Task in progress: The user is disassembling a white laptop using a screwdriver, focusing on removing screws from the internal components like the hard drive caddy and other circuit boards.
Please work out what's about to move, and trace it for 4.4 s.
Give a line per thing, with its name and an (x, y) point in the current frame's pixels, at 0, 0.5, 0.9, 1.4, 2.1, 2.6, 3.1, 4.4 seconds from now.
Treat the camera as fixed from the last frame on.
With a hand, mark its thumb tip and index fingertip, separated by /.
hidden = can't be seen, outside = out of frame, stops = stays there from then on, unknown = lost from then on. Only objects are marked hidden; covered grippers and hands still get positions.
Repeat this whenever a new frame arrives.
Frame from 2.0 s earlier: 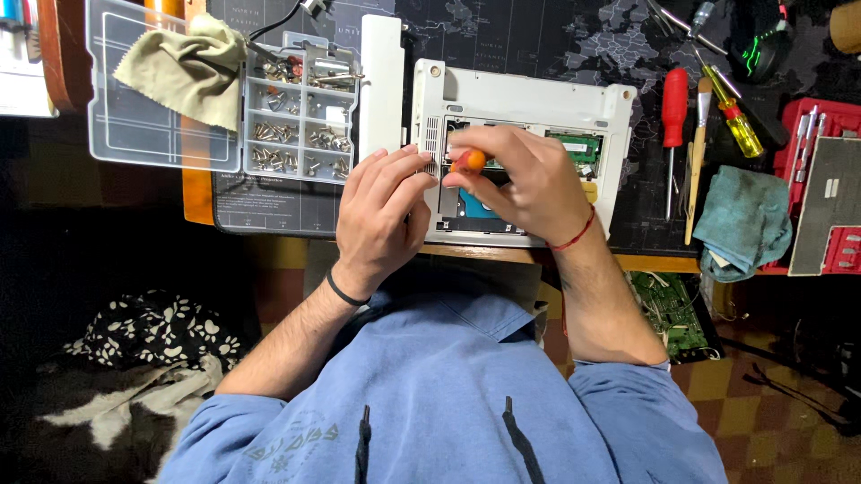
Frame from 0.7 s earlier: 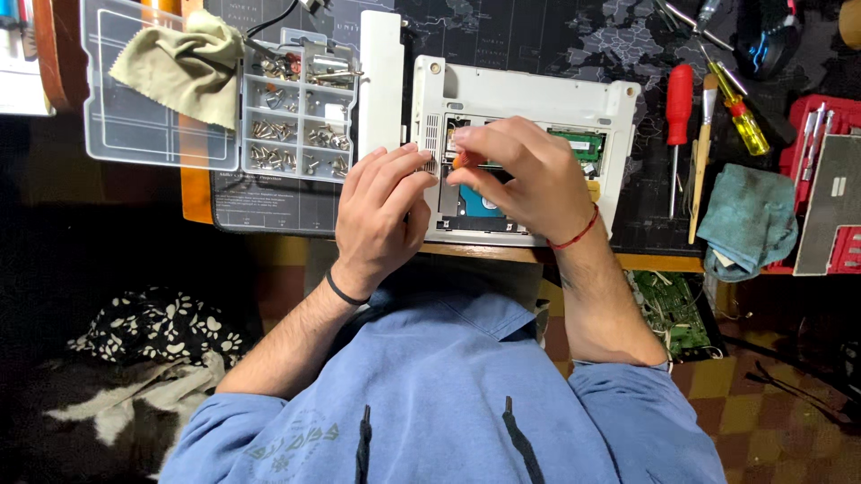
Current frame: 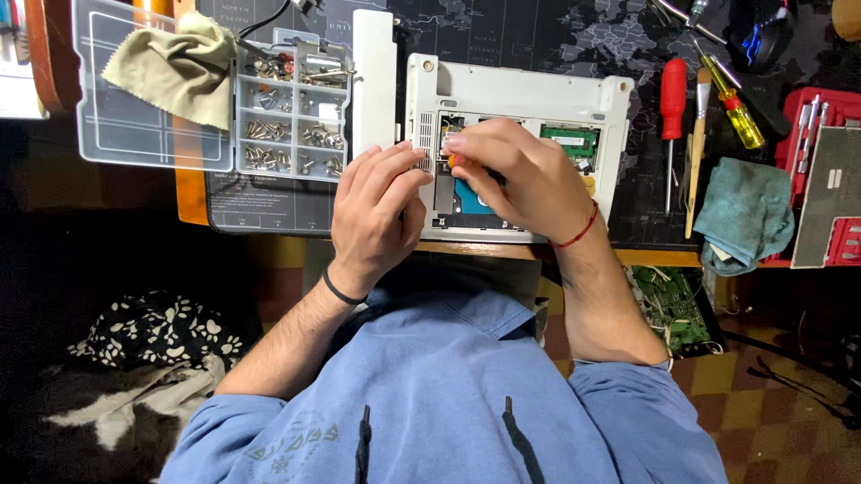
orange and red precision screwdriver: (457, 160) (455, 166) (452, 166) (457, 167) (452, 166) (461, 163) (458, 169) (584, 161)
left hand: (409, 186)/(430, 179) (410, 186)/(431, 179) (409, 187)/(430, 180) (409, 186)/(430, 179) (409, 186)/(430, 179) (409, 186)/(430, 179) (410, 185)/(431, 178) (429, 189)/(437, 174)
right hand: (457, 165)/(449, 141) (453, 173)/(443, 158) (460, 170)/(439, 155) (459, 169)/(444, 158) (458, 173)/(439, 162) (451, 175)/(445, 150) (457, 170)/(433, 158) (599, 166)/(616, 105)

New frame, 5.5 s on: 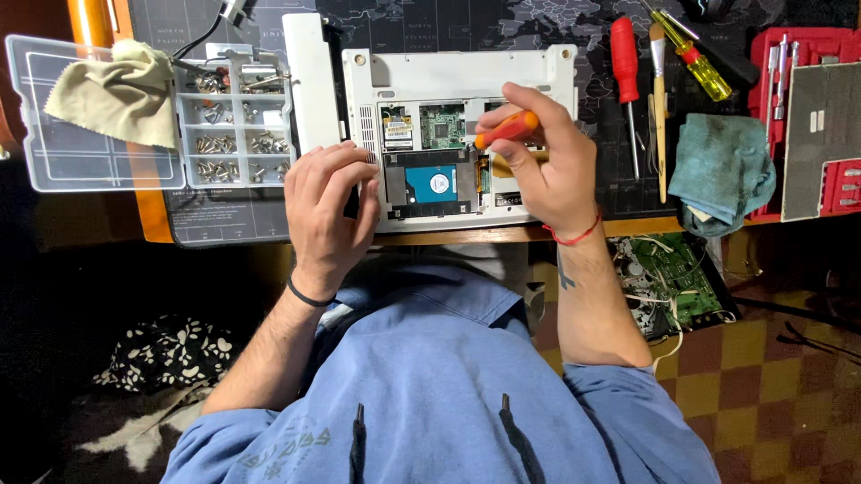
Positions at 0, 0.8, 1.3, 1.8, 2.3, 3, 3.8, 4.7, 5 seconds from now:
orange and red precision screwdriver: (504, 130) (500, 138) (475, 147) (471, 149) (472, 149) (473, 149) (474, 148) (532, 180) (521, 196)
right hand: (494, 142)/(509, 92) (487, 150)/(490, 103) (459, 153)/(451, 129) (457, 160)/(449, 136) (461, 157)/(445, 131) (470, 156)/(464, 140) (469, 153)/(466, 139) (521, 192)/(535, 148) (505, 206)/(518, 170)

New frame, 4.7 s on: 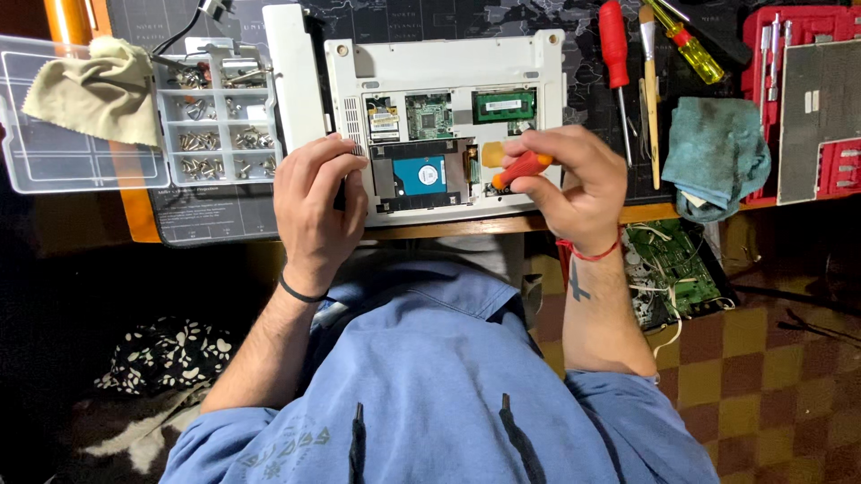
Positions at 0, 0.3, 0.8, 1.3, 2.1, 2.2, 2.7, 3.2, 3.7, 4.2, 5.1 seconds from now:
orange and red precision screwdriver: (519, 169) (509, 186) (503, 194) (492, 211) (489, 206) (493, 208) (488, 208) (489, 206) (494, 204) (502, 201) (506, 206)
left hand: (356, 170)/(365, 162) (354, 169)/(365, 163) (354, 169)/(363, 165) (354, 168)/(364, 165) (352, 169)/(363, 165) (352, 170)/(364, 164) (351, 169)/(363, 165) (351, 170)/(364, 165) (351, 171)/(364, 166) (383, 182)/(390, 183) (465, 201)/(466, 203)
right hand: (508, 182)/(521, 137) (493, 197)/(505, 160) (492, 202)/(497, 172) (484, 216)/(468, 209) (503, 204)/(479, 197) (491, 218)/(480, 194) (481, 213)/(482, 200) (485, 209)/(482, 186) (491, 204)/(485, 181) (496, 203)/(498, 172) (506, 206)/(491, 185)

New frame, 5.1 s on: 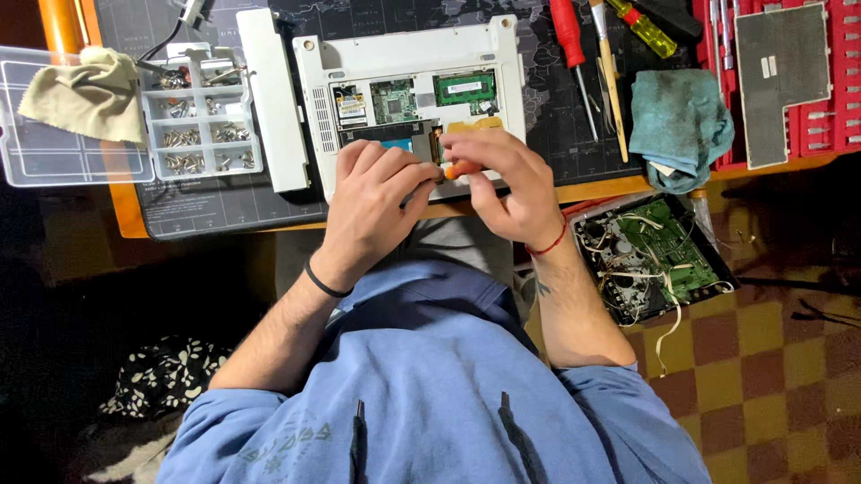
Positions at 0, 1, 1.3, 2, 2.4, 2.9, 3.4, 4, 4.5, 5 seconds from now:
orange and red precision screwdriver: (463, 168) (474, 157) (501, 124) (485, 118) (473, 120) (445, 117) (365, 110) (326, 110) (336, 102) (341, 102)
tiny metal screw: hidden hidden (442, 157) (424, 154) (413, 154) (354, 151) (289, 133) (236, 113) hidden hidden
left hand: (432, 176)/(433, 177) (430, 175)/(432, 175) (426, 175)/(433, 156) (427, 160)/(421, 155) (410, 157)/(410, 158) (351, 149)/(351, 146) (290, 135)/(287, 131) (233, 114)/(229, 110) (186, 112)/(180, 108) (170, 105)/(170, 104)
right hand: (464, 169)/(445, 147) (482, 156)/(474, 133) (522, 111)/(526, 90) (506, 106)/(517, 82) (495, 110)/(506, 86) (457, 111)/(484, 86) (372, 121)/(382, 96) (336, 119)/(349, 102) (341, 112)/(353, 101) (346, 110)/(365, 100)

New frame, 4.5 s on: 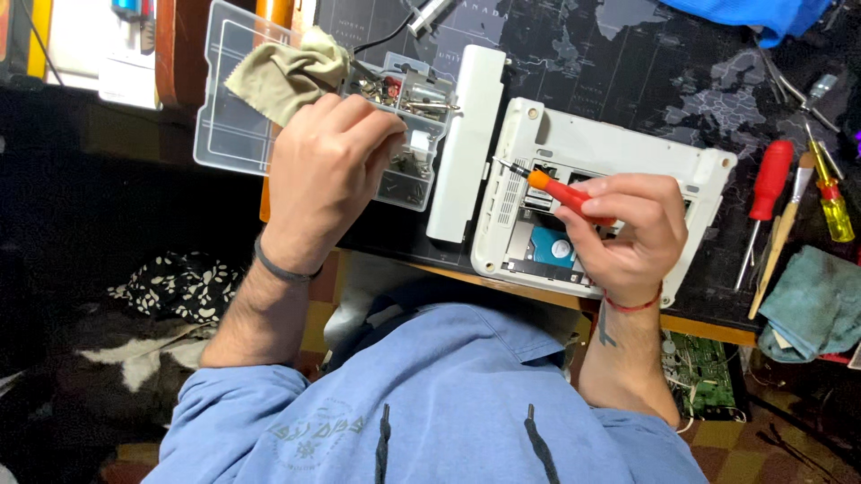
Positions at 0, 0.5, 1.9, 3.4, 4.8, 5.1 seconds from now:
orange and red precision screwdriver: (561, 192) (562, 191) (571, 273) (542, 291) (535, 297) (549, 306)
left hand: (398, 133)/(399, 132) (387, 122)/(389, 122) (495, 219)/(507, 219) stops
right hand: (559, 202)/(585, 205) (563, 200)/(593, 205) (545, 278)/(568, 252) (537, 294)/(542, 283) (528, 295)/(527, 290) (538, 303)/(526, 290)

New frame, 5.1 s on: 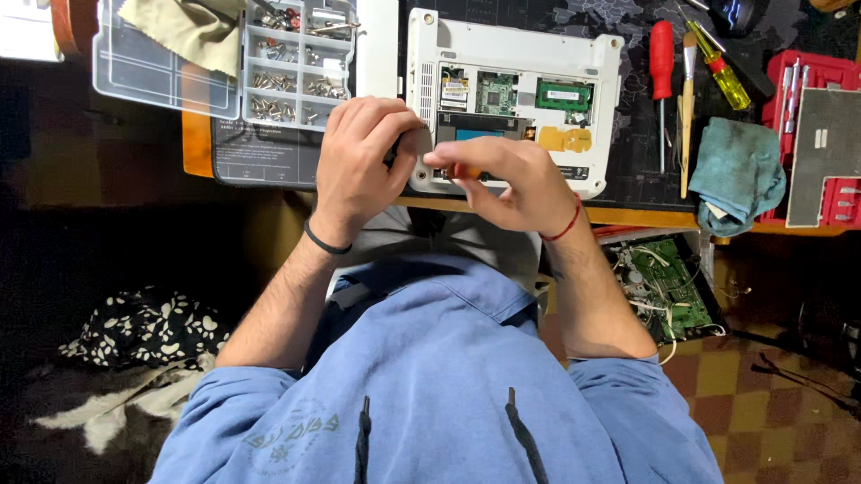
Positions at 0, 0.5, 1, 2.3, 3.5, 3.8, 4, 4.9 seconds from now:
orange and red precision screwdriver: (463, 171) (453, 171) (454, 168) (456, 163) (460, 160) (467, 155) (463, 164) (527, 100)
left hand: (411, 128)/(419, 125) (410, 130)/(419, 125) (409, 129)/(418, 124) (411, 129)/(419, 124) (410, 128)/(418, 124) (412, 128)/(418, 124) (412, 128)/(418, 124) (442, 143)/(440, 121)
right hand: (455, 177)/(434, 152) (461, 168)/(438, 160) (469, 167)/(442, 157) (473, 162)/(442, 143) (475, 160)/(447, 140) (463, 165)/(455, 139) (466, 173)/(450, 151) (548, 87)/(565, 68)

